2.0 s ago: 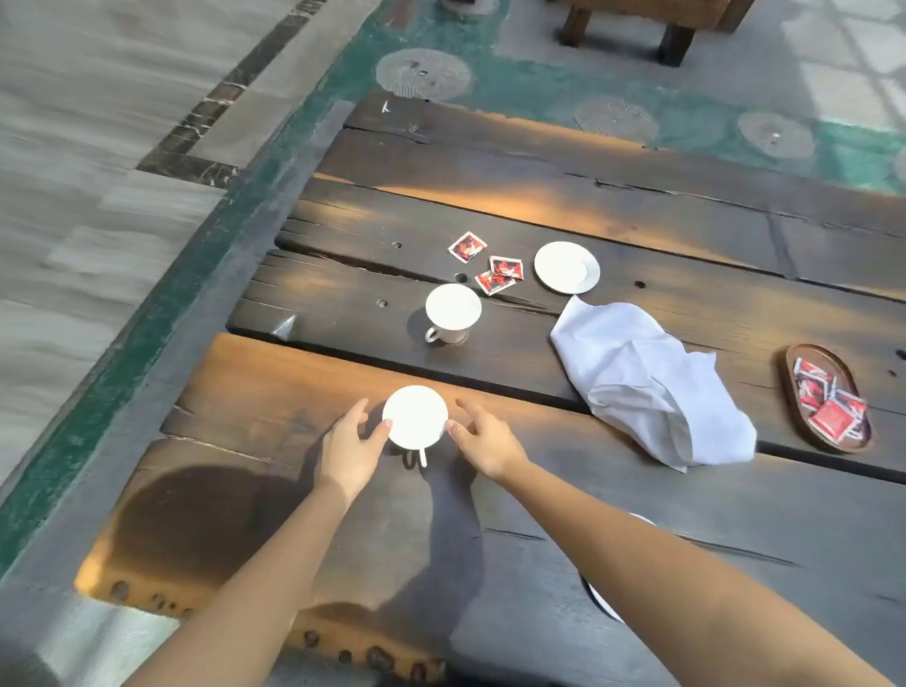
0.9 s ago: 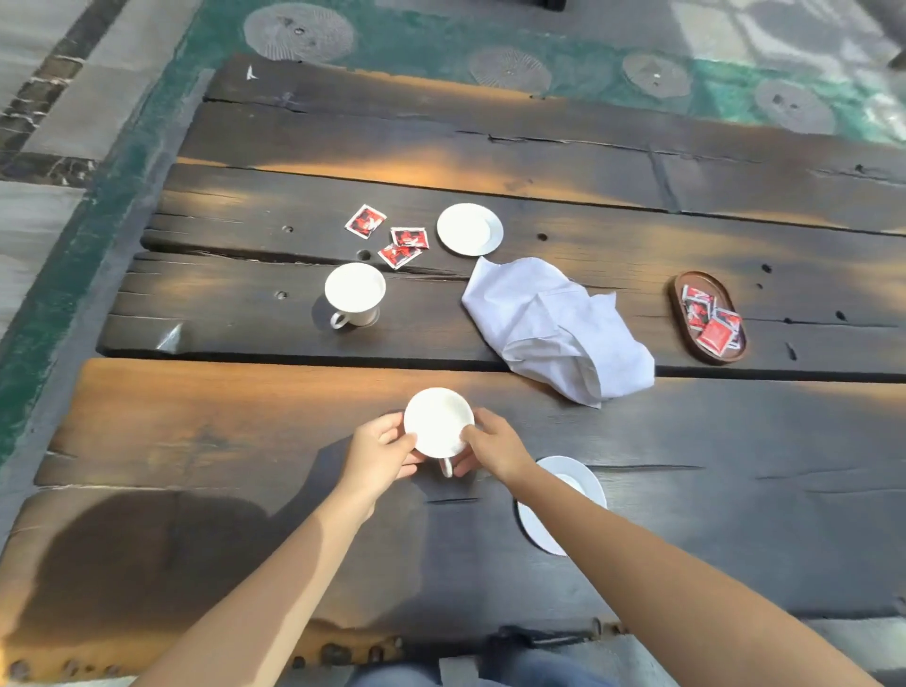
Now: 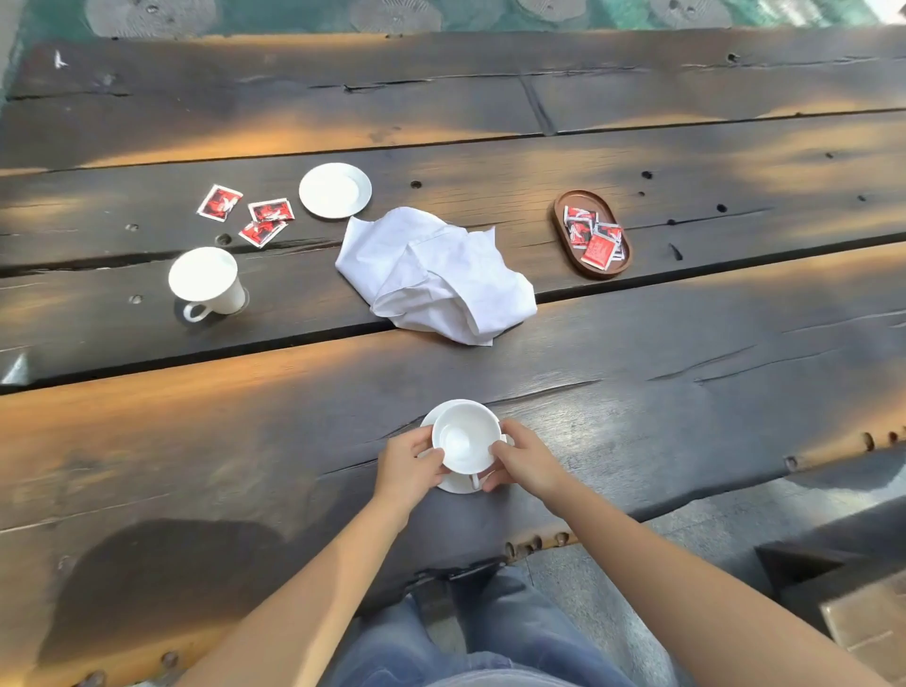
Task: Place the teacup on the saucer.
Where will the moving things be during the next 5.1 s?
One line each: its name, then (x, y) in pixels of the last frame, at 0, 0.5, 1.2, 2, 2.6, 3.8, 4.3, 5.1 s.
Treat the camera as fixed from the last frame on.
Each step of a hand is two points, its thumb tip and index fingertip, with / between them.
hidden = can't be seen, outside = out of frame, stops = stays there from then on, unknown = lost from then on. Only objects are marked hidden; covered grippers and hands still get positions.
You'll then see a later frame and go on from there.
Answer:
white teacup: (207, 280) (207, 280) (207, 280) (206, 277) (293, 178) (332, 174) (346, 174) (388, 170)
white saucer: (335, 190) (335, 190) (335, 190) (335, 190) (335, 190) (335, 190) (346, 193) (386, 188)
left hand: (437, 456)/(458, 434) (445, 445)/(432, 426) (207, 313)/(199, 311) (180, 275)/(185, 282) (270, 176)/(279, 179) (304, 154)/(305, 176) (320, 163)/(316, 181) (364, 164)/(356, 183)
right hand: (498, 451)/(487, 441) (487, 424)/(486, 422) (285, 306)/(290, 298) (228, 285)/(237, 275) (325, 190)/(310, 191) (352, 167)/(373, 165) (370, 166)/(388, 181) (411, 159)/(425, 175)

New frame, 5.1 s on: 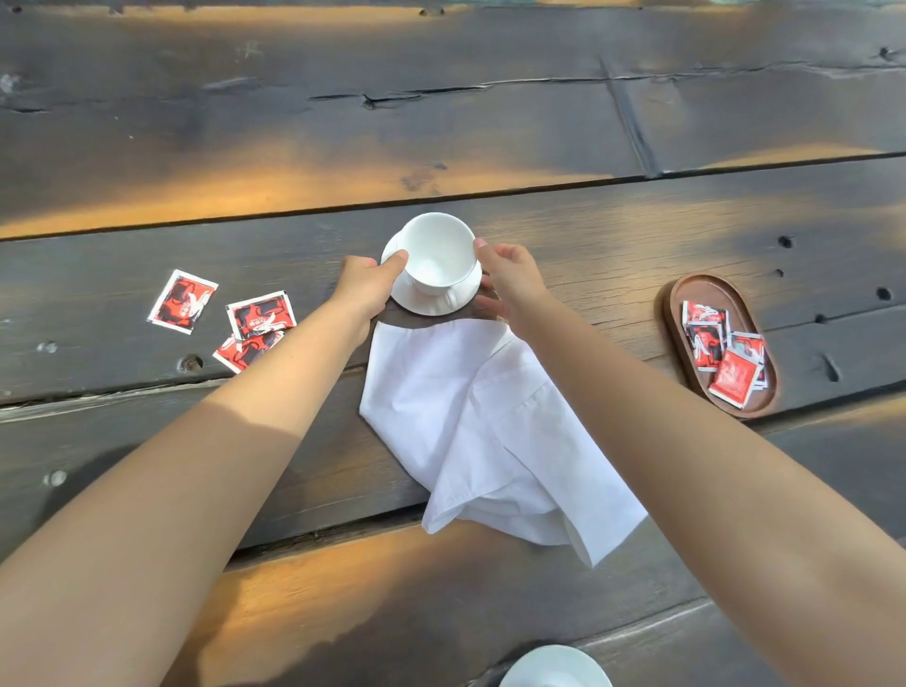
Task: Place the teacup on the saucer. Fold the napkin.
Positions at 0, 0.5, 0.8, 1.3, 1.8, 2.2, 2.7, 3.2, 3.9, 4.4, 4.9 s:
white cloth napkin: (531, 453) (531, 453) (531, 453) (531, 453) (536, 466) (669, 514) (553, 566) outside outside outside outside
left hand: (403, 249)/(386, 265) (406, 253)/(381, 270) (401, 256)/(383, 273) (475, 381)/(454, 346) (476, 451)/(485, 454) (528, 525)/(512, 470) unknown
right hand: (474, 241)/(487, 252) (477, 241)/(481, 254) (469, 245)/(481, 256) (484, 391)/(509, 345) (577, 483)/(575, 489) outside unknown

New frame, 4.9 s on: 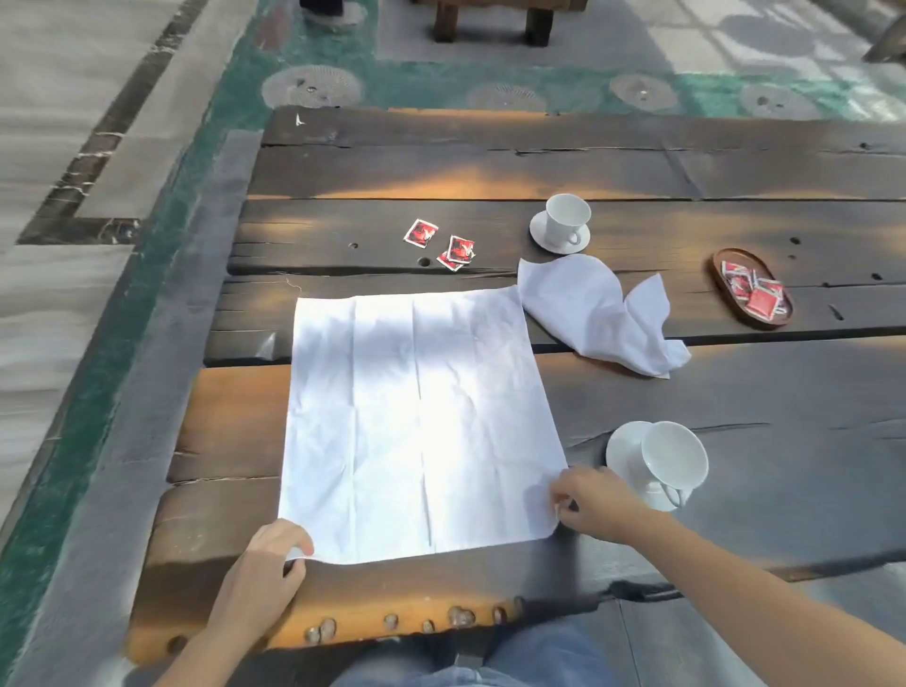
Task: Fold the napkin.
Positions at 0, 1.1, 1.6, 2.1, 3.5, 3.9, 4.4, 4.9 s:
white cloth napkin: (418, 418) (426, 409) (423, 405) (422, 411) (346, 417) (342, 416) (347, 418) (350, 419)
left hand: (293, 568)/(309, 562) (579, 522)/(562, 504) (584, 525)/(540, 500) (563, 527)/(562, 538) (310, 561)/(301, 575) (296, 556)/(291, 561) (304, 567)/(301, 563) (306, 557)/(297, 554)
right hand: (565, 505)/(561, 511) (576, 439)/(557, 441) (523, 311)/(524, 309) (509, 298)/(512, 294) (302, 287)/(293, 281) (296, 292)/(289, 293) (290, 309)/(276, 304) (285, 309)/(273, 299)

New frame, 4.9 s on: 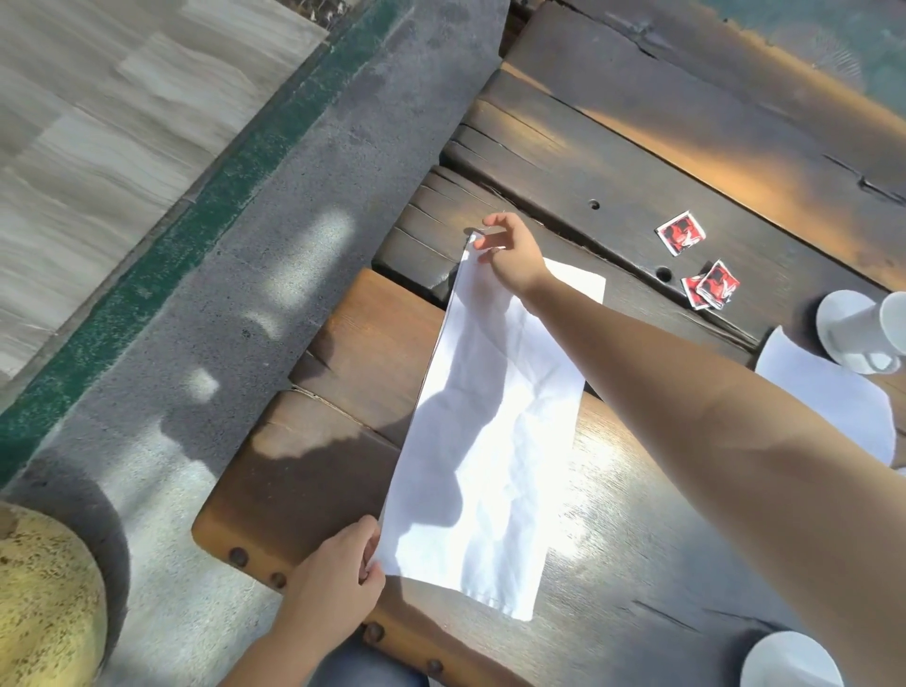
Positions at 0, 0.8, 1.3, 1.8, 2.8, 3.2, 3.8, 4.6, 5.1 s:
white cloth napkin: (491, 422) (495, 414) (495, 414) (498, 421) (513, 429) (512, 487) (540, 478) (532, 443) (533, 442)
left hand: (387, 551)/(381, 543) (379, 568)/(379, 544) (365, 601)/(378, 565) (390, 603)/(397, 549) (409, 549)/(397, 561) (386, 650)/(381, 637) (479, 430)/(461, 435) (492, 346)/(470, 371) (513, 461)/(510, 378)
right hand: (490, 254)/(482, 232) (504, 639)/(525, 590) (522, 633)/(533, 596) (539, 597)/(544, 598) (569, 565)/(555, 557) (574, 647)/(566, 652) (674, 493)/(659, 516) (626, 397)/(623, 402) (564, 467)/(578, 411)

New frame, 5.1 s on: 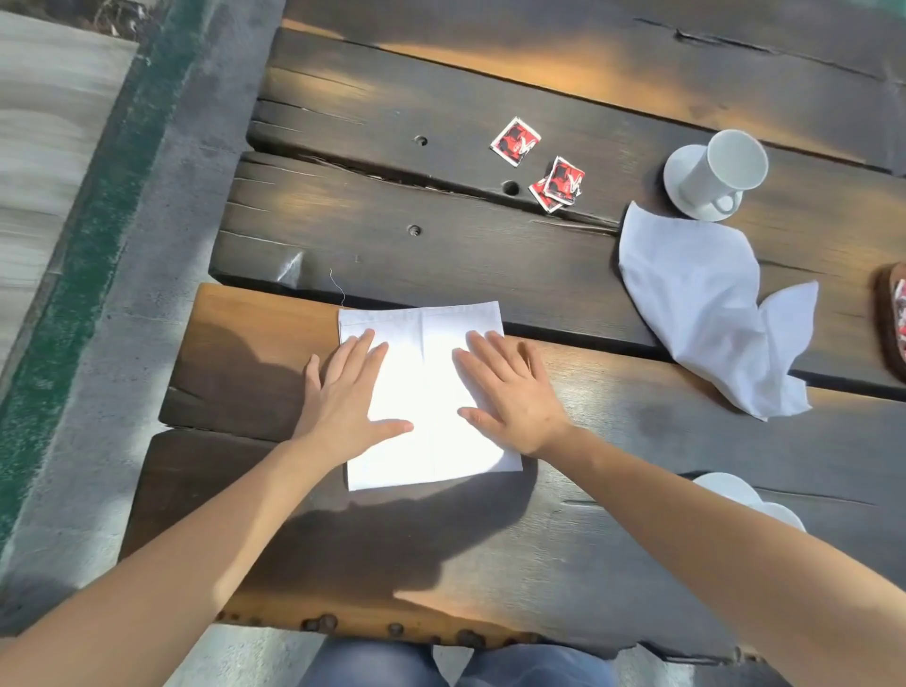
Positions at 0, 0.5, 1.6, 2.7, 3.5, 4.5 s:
white cloth napkin: (428, 394) (426, 393) (432, 434) (419, 436) (422, 438) (429, 399)
left hand: (413, 418)/(386, 341) (383, 486)/(387, 459) (357, 506)/(362, 500) (348, 420)/(349, 416) (345, 437)/(329, 417) (405, 519)/(408, 464)
right hand: (461, 406)/(461, 349) (492, 433)/(486, 403) (531, 468)/(525, 460) (488, 420)/(483, 419) (504, 416)/(508, 407) (468, 471)/(475, 417)

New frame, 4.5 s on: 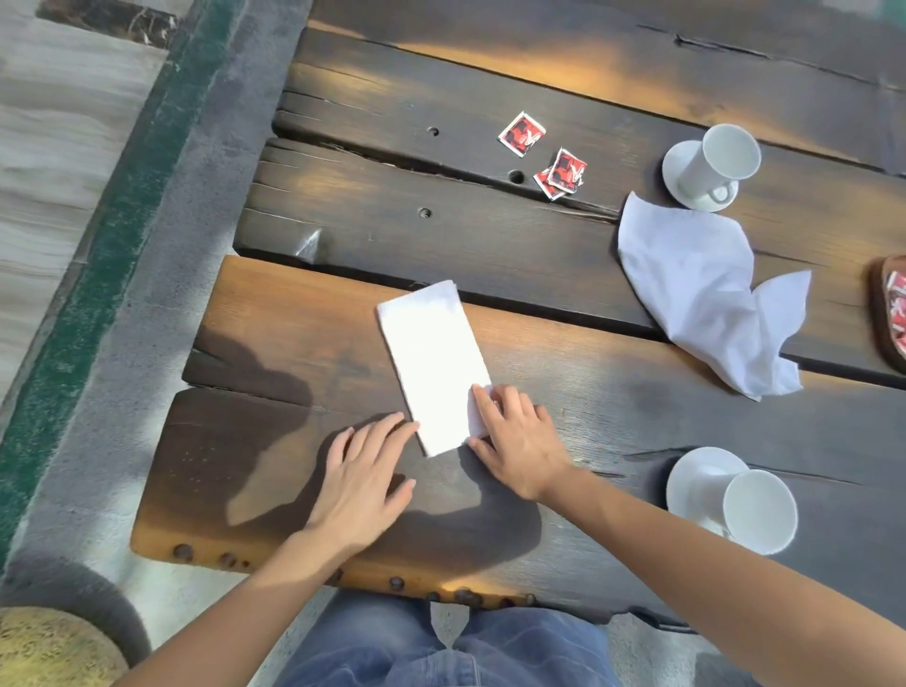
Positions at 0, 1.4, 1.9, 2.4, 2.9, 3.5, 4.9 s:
white cloth napkin: (435, 367) (448, 384) (444, 379) (442, 395) (441, 398) (443, 399) (807, 238)
left hand: (409, 476)/(413, 425) (410, 435)/(414, 423) (418, 414)/(409, 405) (409, 396)/(397, 392) (413, 394)/(399, 404) (401, 395)/(393, 391) (775, 227)/(780, 209)
right hand: (469, 435)/(477, 386) (473, 493)/(472, 415) (487, 411)/(484, 398) (473, 390)/(486, 395) (467, 384)/(489, 402) (470, 384)/(490, 391) (846, 239)/(846, 239)

